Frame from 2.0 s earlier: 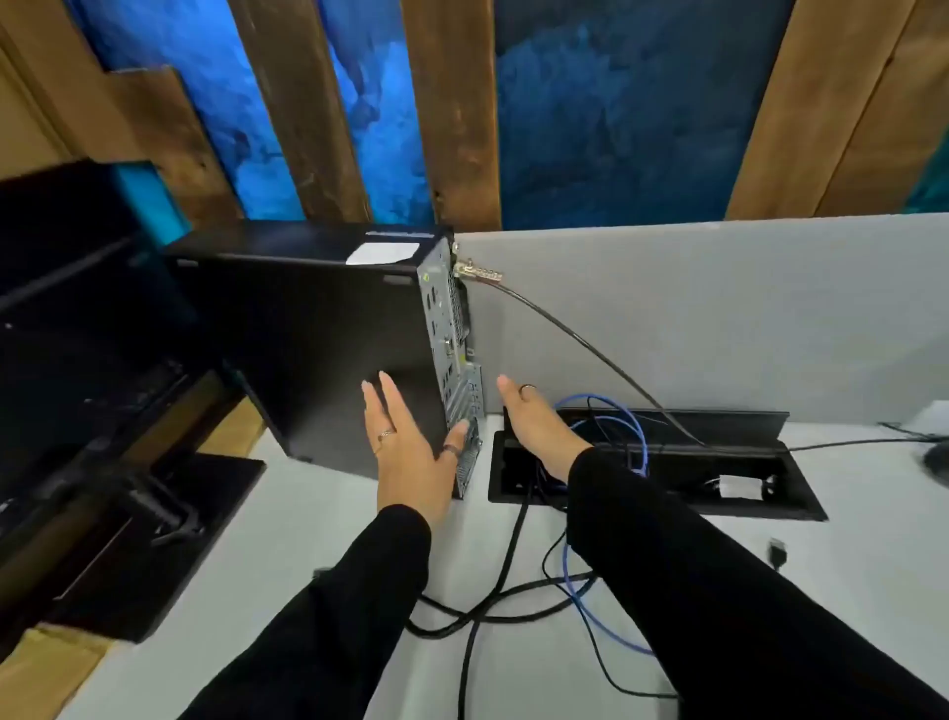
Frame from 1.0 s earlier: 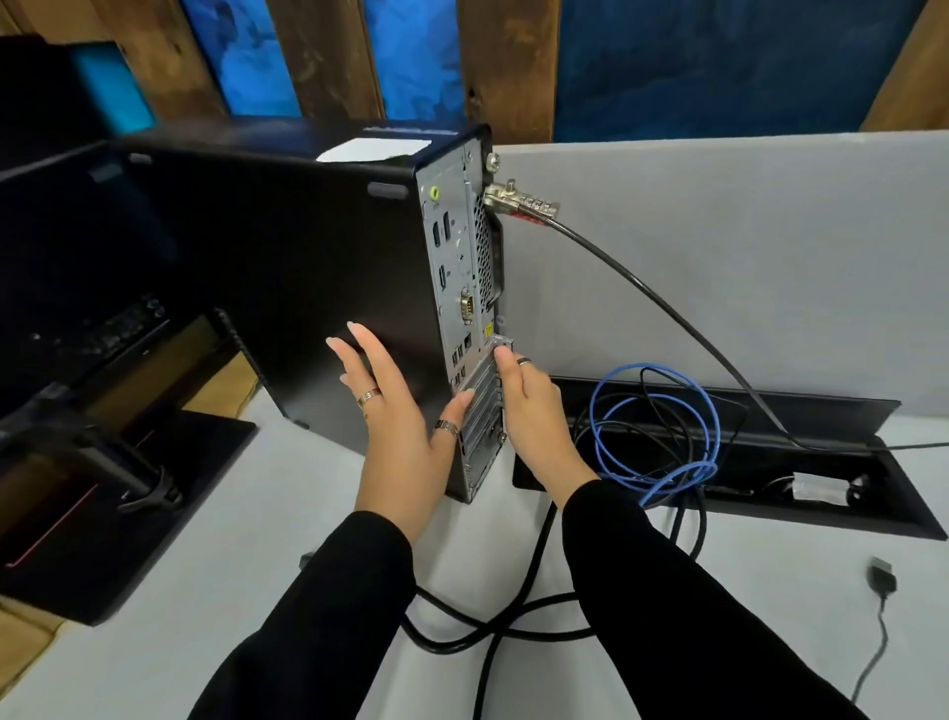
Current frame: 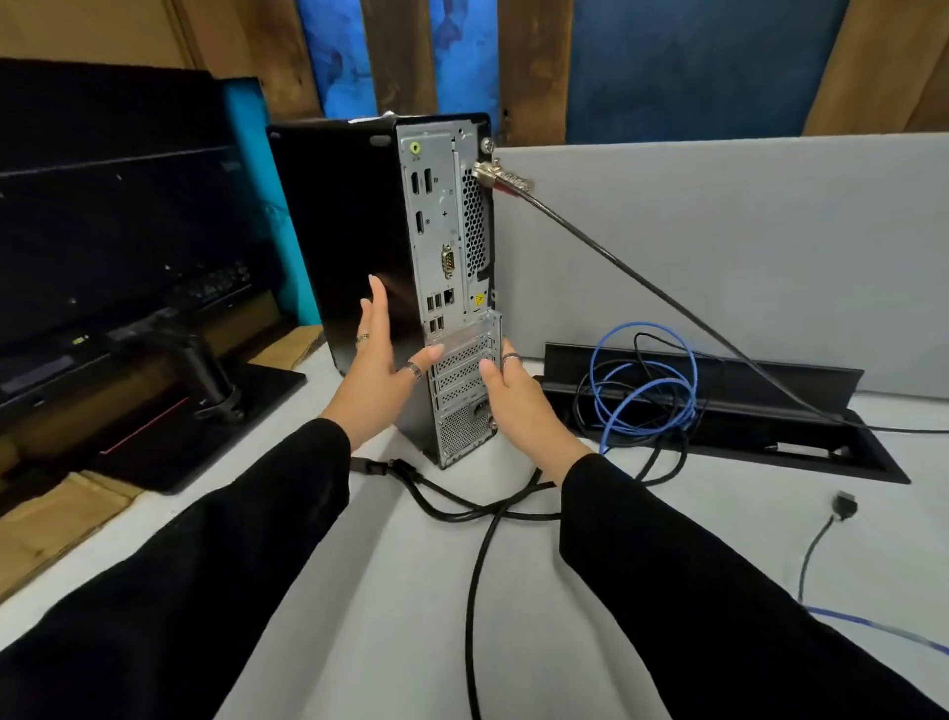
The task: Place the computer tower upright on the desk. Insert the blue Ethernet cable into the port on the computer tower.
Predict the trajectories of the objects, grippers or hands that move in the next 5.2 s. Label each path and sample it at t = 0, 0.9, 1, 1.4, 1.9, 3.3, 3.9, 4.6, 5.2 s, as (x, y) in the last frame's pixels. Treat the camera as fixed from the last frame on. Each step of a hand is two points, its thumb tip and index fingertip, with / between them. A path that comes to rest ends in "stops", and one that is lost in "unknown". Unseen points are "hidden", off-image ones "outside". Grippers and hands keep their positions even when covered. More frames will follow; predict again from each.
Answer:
black computer tower: (397, 282) (395, 287) (396, 286) (397, 276) (403, 267) (414, 319) (415, 321) (422, 320) (422, 320)
blue Ethernet cable: (630, 398) (630, 398) (630, 398) (630, 398) (630, 398) (630, 398) (630, 398) (630, 398) (614, 465)
left hand: (443, 344)/(369, 271) (426, 358)/(389, 312) (402, 346)/(372, 312) (332, 315)/(330, 326) (329, 308)/(342, 315) (327, 328)/(350, 342) (367, 376)/(381, 372) (495, 589)/(510, 570) (504, 570)/(515, 554)
right hand: (483, 359)/(484, 333) (500, 380)/(504, 348) (503, 379)/(502, 350) (496, 374)/(494, 350) (499, 386)/(488, 366) (530, 448)/(520, 417) (585, 480)/(568, 455) (717, 532)/(696, 533) (643, 532)/(651, 514)

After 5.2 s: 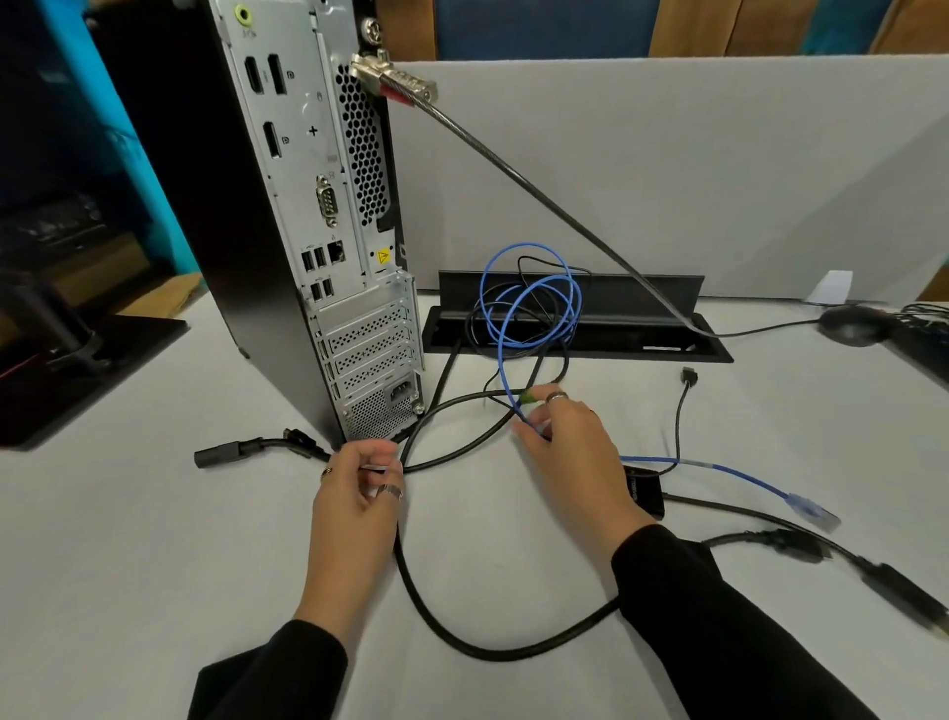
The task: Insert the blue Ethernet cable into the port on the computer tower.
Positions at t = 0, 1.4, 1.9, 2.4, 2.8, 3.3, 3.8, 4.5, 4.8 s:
blue Ethernet cable: (507, 379) (459, 339) (446, 321) (429, 362) (427, 365) (427, 363) (429, 358) (519, 293) (526, 281)
left hand: (393, 461)/(401, 444) (426, 371)/(458, 363) (516, 418)/(497, 352) (534, 427)/(543, 420) (533, 429)/(541, 421) (531, 432)/(538, 422) (515, 444)/(521, 438) (248, 96)/(240, 4) (272, 73)/outside
right hand: (518, 416)/(526, 402) (574, 426)/(630, 429) (598, 382)/(603, 388) (578, 351)/(566, 363) (564, 368)/(546, 352) (562, 370)/(547, 356) (527, 380)/(510, 366) (414, 261)/(397, 294) (398, 245)/(393, 275)

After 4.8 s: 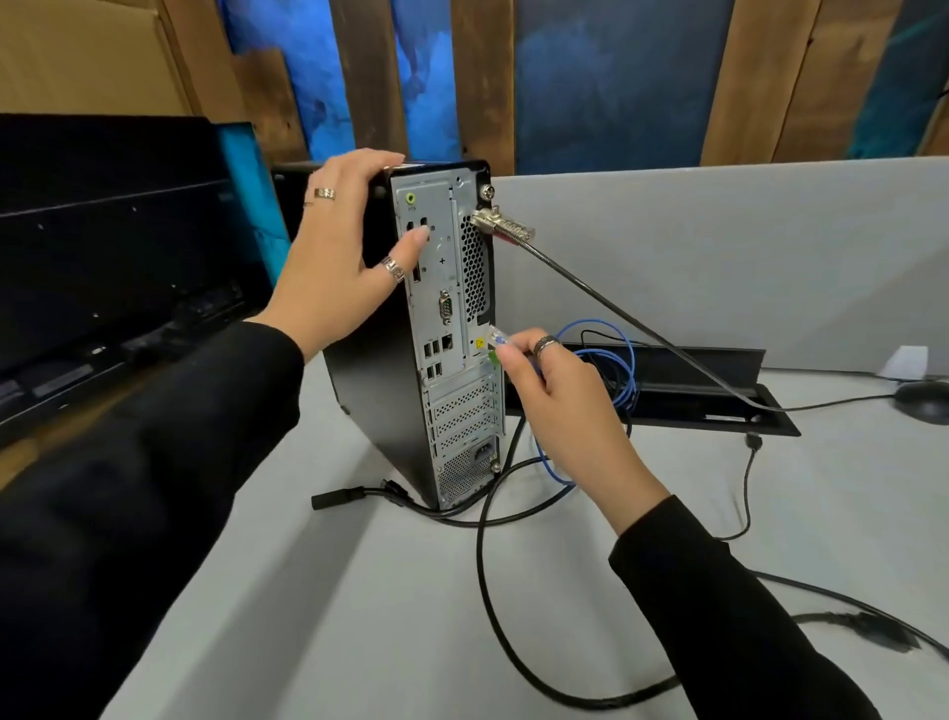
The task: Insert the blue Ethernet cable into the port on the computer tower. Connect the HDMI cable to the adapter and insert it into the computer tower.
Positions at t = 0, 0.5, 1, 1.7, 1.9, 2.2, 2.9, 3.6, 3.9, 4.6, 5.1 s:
blue Ethernet cable: (596, 364) (594, 367) (599, 361) (596, 363) (595, 365) (598, 364) (594, 365) (593, 366) (600, 360) (548, 385) (548, 385)
black HDMI adapter with short lead: (701, 553) (701, 553) (701, 553) (701, 553) (701, 553) (701, 553) (701, 553) (701, 553) (702, 557) (705, 564) (676, 553)
left hand: (421, 228)/(397, 165) (415, 204)/(395, 168) (414, 206)/(396, 167) (412, 205)/(394, 166) (412, 205)/(394, 166) (412, 203)/(394, 167) (409, 203)/(395, 166) (410, 206)/(396, 166) (413, 211)/(395, 162) (418, 414)/(386, 340) (422, 493)/(418, 450)
right hand: (500, 343)/(493, 363) (466, 351)/(475, 368) (469, 344)/(473, 362) (454, 343)/(460, 362) (450, 339)/(455, 354) (445, 339)/(452, 348) (442, 333)/(451, 332) (454, 334)/(457, 325) (473, 347)/(496, 349) (679, 579)/(688, 536) (648, 570)/(666, 516)

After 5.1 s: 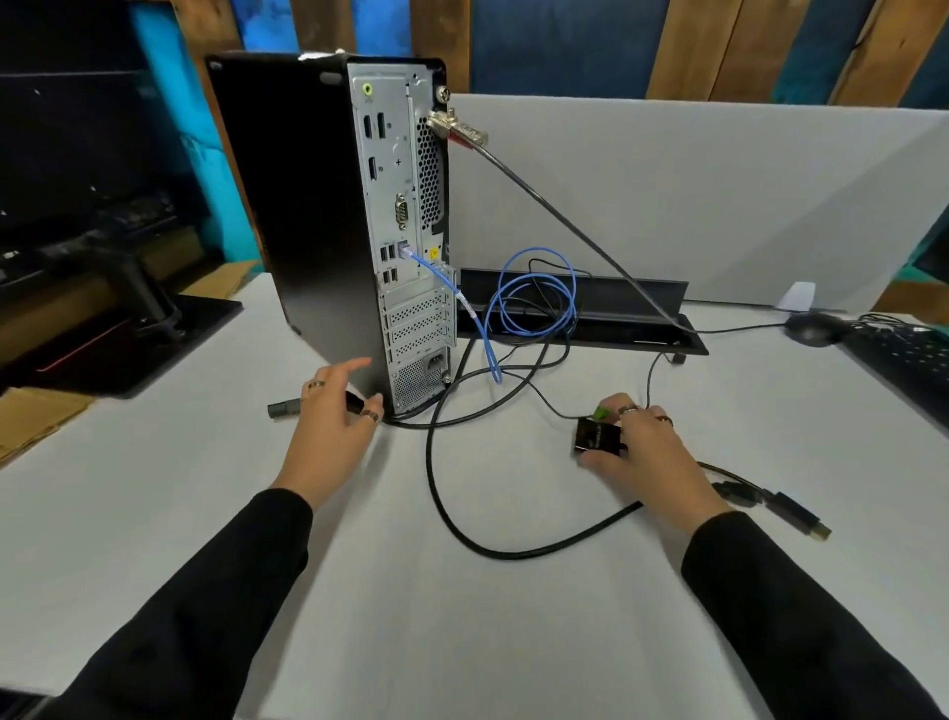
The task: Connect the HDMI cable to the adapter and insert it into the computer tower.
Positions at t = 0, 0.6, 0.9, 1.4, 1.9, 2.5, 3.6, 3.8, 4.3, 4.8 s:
black HDMI adapter with short lead: (598, 436) (523, 393) (509, 402) (497, 405) (483, 412) (484, 417) (512, 432) (518, 440) (530, 459) (533, 454)
black HDMI cable: (430, 428) (430, 428) (430, 428) (430, 428) (368, 413) (358, 411) (374, 416) (379, 420) (533, 338) (446, 401)
left hand: (379, 394)/(374, 356) (522, 429)/(504, 375) (530, 429)/(505, 373) (513, 426)/(501, 390) (340, 384)/(341, 374) (359, 410)/(353, 394) (453, 412)/(448, 411) (461, 392)/(460, 399) (519, 340)/(527, 347) (432, 410)/(444, 402)
right hand: (575, 455)/(592, 412) (534, 426)/(544, 383) (518, 439)/(523, 394) (515, 446)/(510, 395) (493, 451)/(500, 403) (497, 452)/(497, 410) (524, 464)/(519, 421) (529, 475)/(525, 430) (542, 497)/(530, 446) (548, 487)/(532, 444)

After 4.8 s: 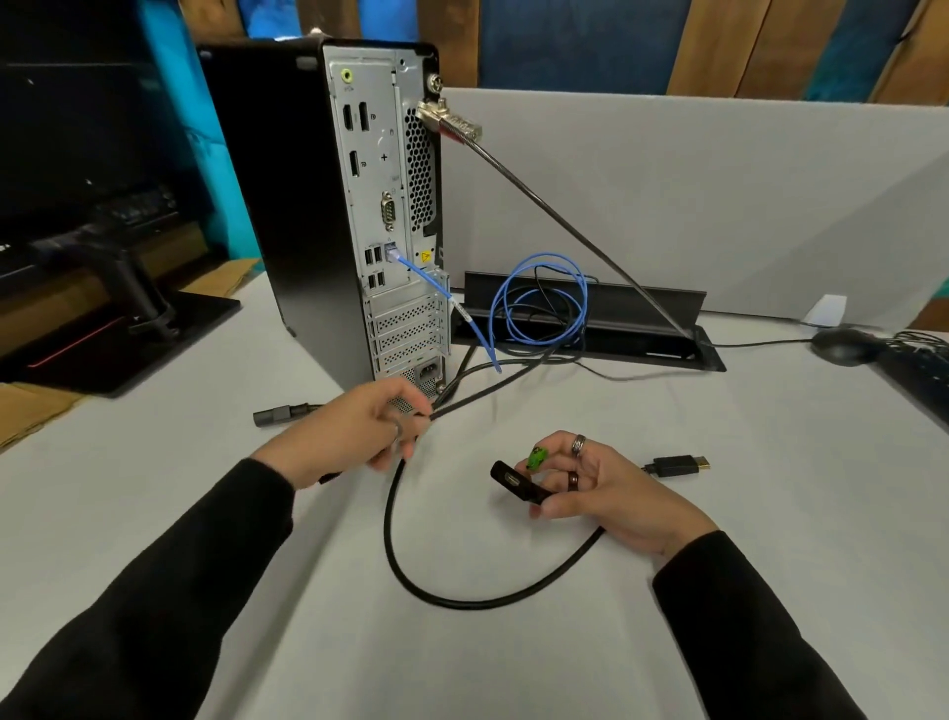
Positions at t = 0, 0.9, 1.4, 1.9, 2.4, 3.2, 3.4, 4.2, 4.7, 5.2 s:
black HDMI adapter with short lead: (520, 482) (548, 423) (533, 445) (542, 455) (543, 455) (545, 425) (548, 416) (533, 445) (532, 440) (537, 448)
black HDMI cable: (430, 417) (391, 372) (483, 453) (479, 448) (482, 451) (473, 441) (448, 410) (464, 426) (474, 434) (479, 446)
left hand: (418, 423)/(432, 416) (413, 368)/(429, 370) (496, 459)/(496, 463) (496, 452)/(490, 461) (496, 452)/(493, 459) (487, 447)/(486, 455) (459, 410)/(468, 432) (475, 433)/(486, 432) (487, 447)/(496, 439) (499, 460)/(497, 449)
right hand: (537, 518)/(523, 467) (558, 454)/(542, 405) (553, 488)/(532, 422) (563, 492)/(539, 421) (568, 494)/(541, 421) (561, 468)/(546, 402) (542, 464)/(543, 398) (532, 475)/(533, 412) stops

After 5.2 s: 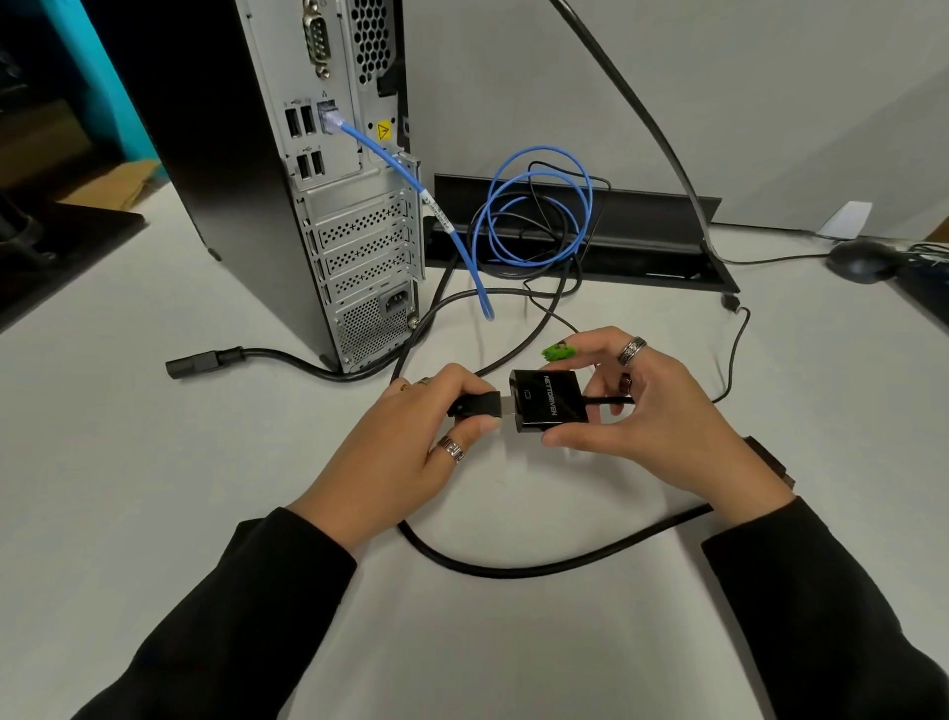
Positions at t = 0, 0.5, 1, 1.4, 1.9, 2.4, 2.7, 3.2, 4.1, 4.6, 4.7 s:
black HDMI adapter with short lead: (547, 399) (545, 405) (537, 412) (534, 416) (533, 411) (488, 355) (472, 335) (462, 324) (396, 336) (414, 358) (418, 357)
black HDMI cable: (476, 405) (479, 410) (474, 415) (474, 419) (473, 411) (433, 362) (418, 346) (405, 341) (386, 403) stops
left hand: (498, 417)/(492, 399) (499, 427)/(491, 404) (485, 422)/(488, 406) (487, 427)/(490, 409) (485, 419)/(491, 397) (440, 368)/(450, 354) (423, 352)/(440, 336) (415, 346)/(432, 327) (373, 386)/(391, 386) (391, 401)/(403, 359) (391, 402)/(402, 362)
right hand: (541, 440)/(547, 352) (537, 445)/(544, 366) (525, 455)/(536, 375) (521, 459)/(530, 388) (520, 449)/(531, 356) (639, 362)/(649, 379) (654, 348)/(641, 348) (706, 311)/(684, 290) (655, 179)/(676, 100) (628, 205)/(647, 148) (635, 202)/(652, 152)

